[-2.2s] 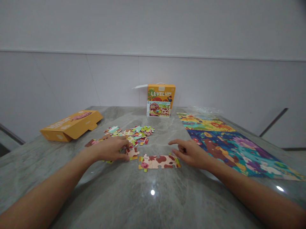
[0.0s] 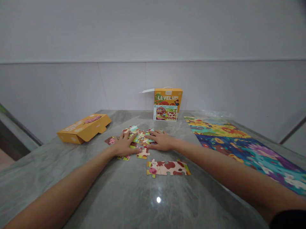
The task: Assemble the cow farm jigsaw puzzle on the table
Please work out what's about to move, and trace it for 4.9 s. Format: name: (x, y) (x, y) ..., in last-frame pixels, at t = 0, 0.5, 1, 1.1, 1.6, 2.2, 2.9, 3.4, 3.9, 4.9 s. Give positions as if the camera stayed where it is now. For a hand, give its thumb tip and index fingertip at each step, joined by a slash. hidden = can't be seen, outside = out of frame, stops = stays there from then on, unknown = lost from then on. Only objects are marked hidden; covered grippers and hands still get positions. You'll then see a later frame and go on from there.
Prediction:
cow-spotted puzzle piece with green edge: (143, 153) (157, 149) (156, 150) (156, 150) (155, 150) (159, 149) (159, 150) (158, 153) stops
pile of loose puzzle pieces: (140, 136) (156, 134) (158, 133) (157, 133) (158, 132) (158, 132) (158, 132) (158, 133) (154, 133) (160, 135)
left hand: (141, 150)/(138, 133) (149, 139)/(148, 130) (138, 141)/(138, 135) (142, 146)/(144, 138) (145, 149)/(149, 144) (149, 158)/(157, 149) (142, 146)/(144, 139) (148, 151)/(152, 142) (147, 150)/(151, 142) (154, 177)/(163, 165)
right hand: (147, 147)/(144, 136) (163, 142)/(162, 135) (159, 151)/(153, 149) (160, 150)/(154, 148) (160, 151)/(155, 147) (159, 154)/(156, 143) (159, 148)/(155, 146) (158, 148)/(155, 146) (157, 136)/(153, 125) (174, 174)/(170, 163)

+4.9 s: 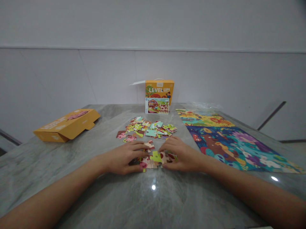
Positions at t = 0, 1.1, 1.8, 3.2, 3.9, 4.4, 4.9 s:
assembled cow puzzle section: (159, 162) (156, 159) (151, 161) stops
green puzzle piece with cow's front leg: (157, 156) (154, 171) (145, 177) stops
left hand: (144, 170)/(154, 158) (139, 171)/(150, 168) (138, 171)/(148, 172) (138, 175)/(140, 173) stops
right hand: (164, 165)/(161, 155) (165, 182)/(158, 170) (155, 191)/(149, 178) (164, 190)/(156, 186) stops

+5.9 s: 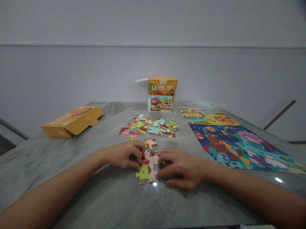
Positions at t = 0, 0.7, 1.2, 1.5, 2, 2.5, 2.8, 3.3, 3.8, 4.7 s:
cow-spotted puzzle piece with green edge: (151, 143) (151, 143) (151, 143) (151, 143) (151, 143) (151, 143) (149, 143) (144, 141) (142, 142) (141, 140)
left hand: (141, 171)/(140, 169) (141, 171)/(140, 169) (142, 170)/(142, 169) (141, 171)/(143, 170) (142, 168)/(144, 167) (147, 149)/(150, 144) (146, 147)/(144, 146) (144, 144)/(143, 138) (140, 146)/(138, 143) (139, 145)/(139, 139)
right hand: (168, 186)/(157, 181) (168, 186)/(157, 180) (168, 187)/(157, 181) (168, 187)/(157, 181) (167, 187)/(157, 180) (163, 158)/(159, 157) stops

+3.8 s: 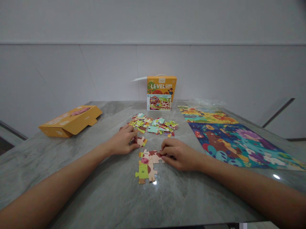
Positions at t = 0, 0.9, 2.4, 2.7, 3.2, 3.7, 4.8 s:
cow-spotted puzzle piece with green edge: (141, 141) (140, 140) hidden (163, 163) (162, 165) (164, 159) (158, 170)
left hand: (139, 146)/(137, 142) (138, 145)/(138, 138) (148, 184)/(152, 164) (148, 181)/(151, 164) (145, 179)/(148, 164) (143, 177)/(146, 164) (147, 175)/(156, 165)
right hand: (163, 158)/(159, 157) (163, 158)/(159, 158) (166, 163)/(161, 154) (167, 171)/(162, 162) (167, 175)/(163, 165) (169, 166)/(167, 159) (166, 181)/(163, 171)

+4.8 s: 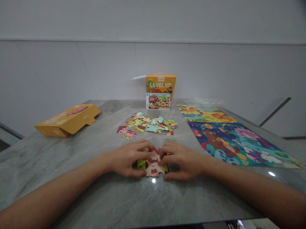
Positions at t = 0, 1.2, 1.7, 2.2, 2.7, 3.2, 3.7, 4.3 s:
left hand: (146, 175)/(155, 164) (147, 174)/(156, 169) (148, 174)/(155, 170) (147, 174)/(155, 170) (147, 175)/(155, 169) (148, 174)/(156, 170) (147, 175)/(155, 171) (146, 166)/(152, 163)
right hand: (165, 180)/(162, 170) (166, 179)/(163, 170) (166, 180)/(163, 170) (166, 180)/(163, 169) (165, 179)/(162, 169) (165, 180)/(162, 169) (169, 178)/(169, 173) (169, 179)/(170, 173)

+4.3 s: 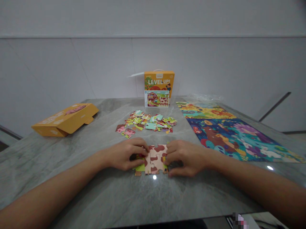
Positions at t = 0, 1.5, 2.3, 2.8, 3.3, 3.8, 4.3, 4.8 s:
assembled cow puzzle section: (157, 150) (156, 147) (156, 146) (156, 147) (149, 148) stops
green puzzle piece with cow's front leg: (141, 167) (136, 162) (137, 164) (137, 163) (133, 161) stops
cow-spotted puzzle piece with green edge: (158, 166) (163, 158) (164, 161) stops
left hand: (145, 164)/(151, 161) (139, 170)/(158, 154) (141, 174)/(162, 155) (141, 171)/(163, 156) (130, 166)/(142, 151) (138, 166)/(140, 157) (132, 134)/(133, 126) (123, 129)/(122, 126)
right hand: (168, 177)/(169, 170) (170, 165)/(167, 163) (171, 169)/(169, 161) (172, 167)/(171, 158) (172, 172)/(164, 158) (172, 169)/(168, 159) (160, 141)/(160, 141) (150, 130)/(148, 124)

